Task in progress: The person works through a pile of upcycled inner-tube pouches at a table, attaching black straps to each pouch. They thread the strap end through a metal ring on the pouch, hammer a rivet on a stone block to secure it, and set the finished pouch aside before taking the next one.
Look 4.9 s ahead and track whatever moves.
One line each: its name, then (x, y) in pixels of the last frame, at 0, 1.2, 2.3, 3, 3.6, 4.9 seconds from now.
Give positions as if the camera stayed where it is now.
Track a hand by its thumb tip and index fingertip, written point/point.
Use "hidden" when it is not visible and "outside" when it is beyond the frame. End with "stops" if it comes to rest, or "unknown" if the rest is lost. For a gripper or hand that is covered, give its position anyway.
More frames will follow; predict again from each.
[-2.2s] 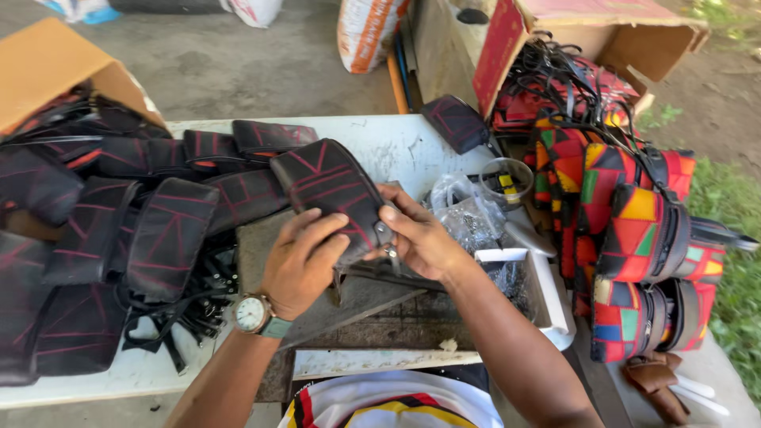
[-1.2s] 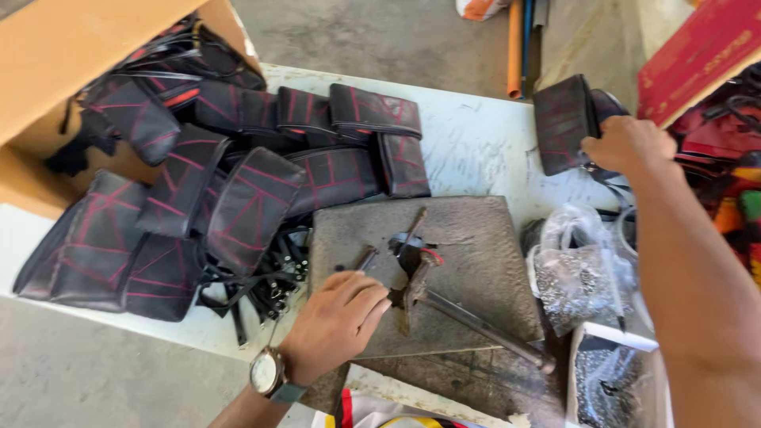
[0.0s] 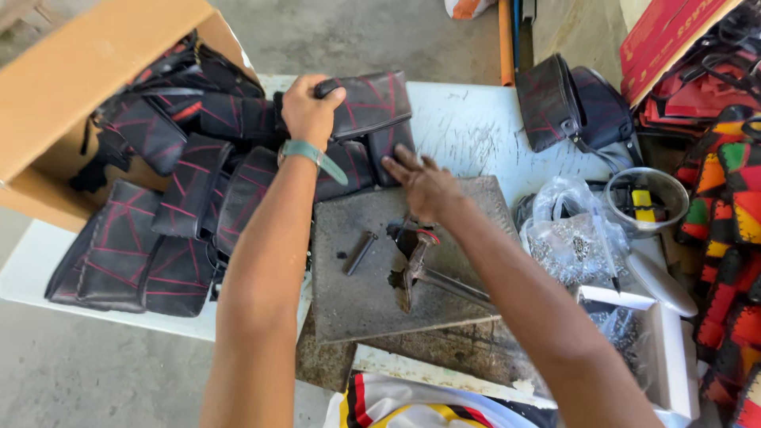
black pink-stitched pouch with laced edge: (390, 150) (574, 265) (508, 297) (538, 315) (529, 316) (538, 301)
black pouch with red lining: (364, 103) hidden (383, 159) stops
small gray leather tab with holes: hidden hidden hidden (561, 336) (536, 318) (515, 283)
left hand: (347, 80)/(325, 63) (451, 117)/(452, 110) (481, 277)/(492, 274) (522, 292)/(518, 308) (509, 287)/(525, 303) (517, 285)/(503, 289)
right hand: (422, 196)/(382, 155) (607, 288)/(642, 208) (609, 300)/(610, 299) (585, 324)/(586, 315) (553, 309)/(560, 298) (601, 261)/(619, 240)

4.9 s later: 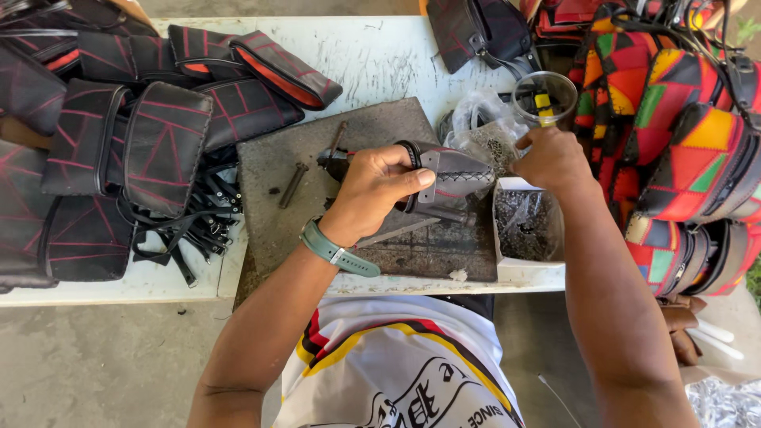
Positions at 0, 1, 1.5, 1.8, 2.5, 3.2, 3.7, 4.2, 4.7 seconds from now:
black pink-stitched pouch with laced edge: (442, 175) (448, 179) (428, 172) (423, 171) (422, 176) (435, 167) (428, 169) (420, 178) (433, 172)
small gray leather tab with holes: (428, 176) (441, 185) (463, 190) (463, 192) (455, 191) (456, 204) (451, 202) hidden hidden
clear ballpoint pen: hidden (580, 211) (571, 239) (567, 252) (531, 274) (546, 284) (528, 264) (556, 247) (556, 269)
left hand: (429, 176)/(419, 184) (444, 181)/(438, 186) (462, 202)/(448, 208) (462, 207)/(445, 210) (454, 207)/(439, 212) (457, 186)/(431, 197) (453, 185)/(430, 194) (457, 202)/(440, 205) (465, 198)/(452, 197)
right hand: (508, 166)/(521, 145) (504, 204)/(500, 201) (489, 206)/(513, 202) (482, 206)/(507, 204) (467, 205)/(490, 207) (462, 230)/(486, 226) (451, 220)/(466, 218) (477, 205)/(503, 201) (487, 220)/(513, 217)

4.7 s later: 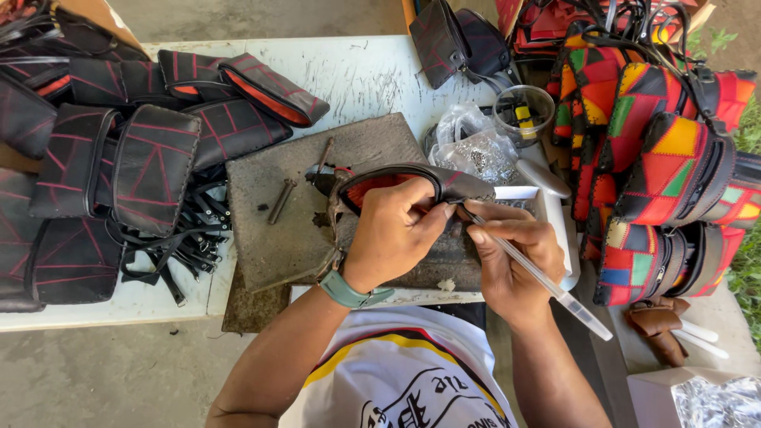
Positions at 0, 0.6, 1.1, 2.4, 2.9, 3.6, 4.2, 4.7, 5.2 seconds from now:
black pink-stitched pouch with laced edge: (416, 184) (423, 189) (400, 157) (380, 170) (351, 239) (438, 267) (406, 295) (381, 317) (454, 251)
clear ballpoint pen: (537, 275) (534, 286) (491, 189) hidden hidden (484, 212) stops
gray stone slab: (328, 202) (328, 202) (328, 202) (328, 202) (328, 202) (328, 202) (330, 202) (326, 228) (316, 239)
thin metal hole punch: (325, 155) (325, 155) (325, 155) (325, 155) (325, 155) (325, 155) (325, 155) (325, 155) (316, 167)
short steel rivet setter rod: (281, 201) (281, 201) (281, 201) hidden hidden (287, 184) hidden hidden hidden
left hand: (448, 208)/(436, 208) (450, 206)/(431, 214) (426, 198)/(411, 204) (370, 198)/(348, 186) (324, 240)/(361, 214) (285, 202)/(274, 199) (310, 188)/(284, 147) (299, 213)/(269, 174) (316, 196)/(303, 193)
right hand: (470, 228)/(494, 225) (458, 246)/(480, 244) (444, 232)/(449, 214) (454, 217)/(471, 162) (399, 285)/(384, 233) (470, 294)/(499, 266) (441, 326)/(465, 288) (412, 350)/(430, 312) (482, 307)/(486, 296)

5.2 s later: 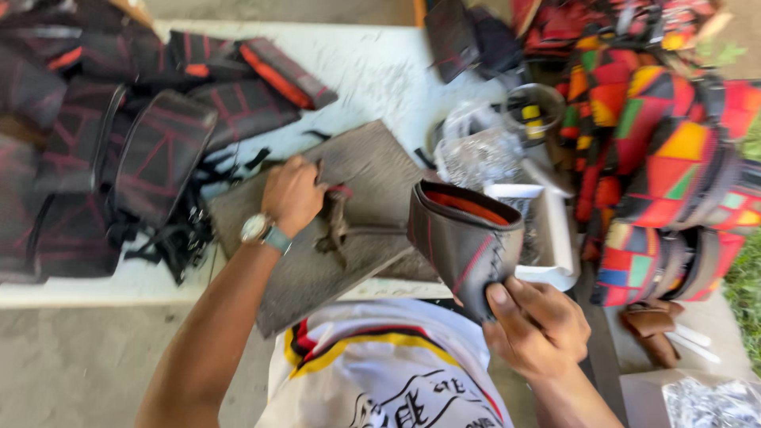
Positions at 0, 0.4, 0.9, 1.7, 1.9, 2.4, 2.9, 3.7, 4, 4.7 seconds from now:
black pink-stitched pouch with laced edge: (464, 244) (488, 202) (407, 305) (285, 337) (285, 338) (288, 341) (290, 340) (295, 343) (299, 342) (298, 337)
metal claw hammer: (371, 232) (371, 232) (371, 232) (371, 232) (371, 232) (371, 232) (371, 232) (371, 232) (385, 227) (359, 221)
thin metal hole punch: (323, 158) (319, 167) (314, 159) (306, 147) (268, 136) (230, 279) (249, 293) (256, 307) (265, 310) (273, 307)
left hand: (324, 186)/(311, 182) (318, 174)/(312, 169) (302, 158)/(299, 130) (304, 148)/(296, 140) (283, 123)/(278, 141) (261, 278)/(248, 274) (278, 301)/(266, 293) (286, 318)/(272, 310) (289, 319)/(278, 315) (293, 314)/(289, 297)
right hand: (490, 302)/(495, 290) (497, 250)/(502, 262) (427, 348)/(457, 334) (309, 372)/(302, 360) (300, 378)/(302, 357) (314, 382)/(305, 338) (312, 370)/(297, 322) (323, 383)/(305, 328) (394, 236)/(397, 213) (385, 232)/(375, 197)

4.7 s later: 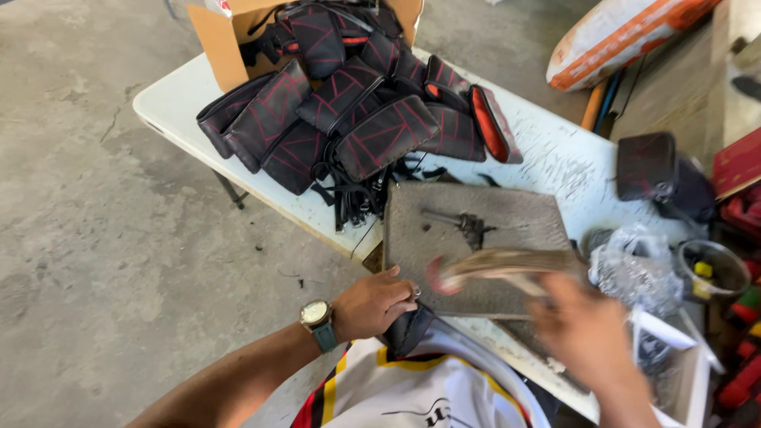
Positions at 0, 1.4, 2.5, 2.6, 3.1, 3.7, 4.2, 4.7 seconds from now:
black pink-stitched pouch with laced edge: (408, 329) (408, 324) (392, 303) (393, 304) (395, 304) stops
metal claw hammer: (523, 271) (538, 277) stops
thin metal hole punch: (415, 294) (401, 291) (384, 187) (382, 185) hidden hidden hidden hidden
left hand: (415, 308)/(418, 294) (410, 303)/(401, 294) (390, 201)/(379, 205) (385, 201)/(382, 201) (370, 193)/(364, 191) (379, 195)/(376, 190) (368, 196)/(370, 191) (376, 197)/(367, 195)
right hand: (538, 293)/(545, 261) (404, 349)/(407, 326) (400, 339)/(402, 314) (402, 342)/(401, 315) (404, 340)/(405, 314) stops

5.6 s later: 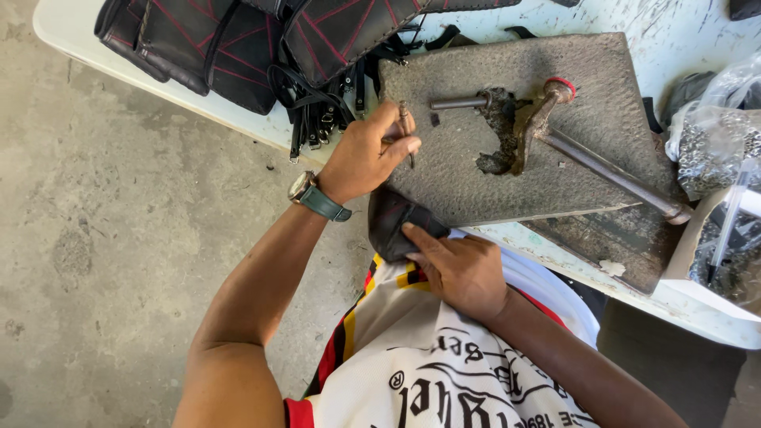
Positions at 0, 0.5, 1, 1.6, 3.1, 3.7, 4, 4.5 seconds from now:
black pink-stitched pouch with laced edge: (401, 224) (405, 234) stops
metal claw hammer: (592, 162) (592, 162) (592, 162) (581, 153) (514, 187) (594, 143) (621, 161) (621, 174)
thin metal hole punch: (407, 133) (395, 186) (399, 189) (403, 189) (412, 205) (413, 209) (406, 212) (389, 184)
left hand: (415, 139)/(406, 130) (409, 197)/(404, 191) (414, 205)/(404, 198) (417, 203)/(409, 197) (415, 221)/(418, 213) (414, 223)/(415, 214) (412, 223)/(413, 215) (410, 207)/(399, 198)
right hand: (415, 261)/(409, 227) (414, 260)/(404, 227) (416, 261)/(405, 227) (556, 167)/(587, 140) (538, 198)/(537, 178) (589, 171)/(604, 155) (600, 168)/(606, 130) (424, 250)/(435, 220)

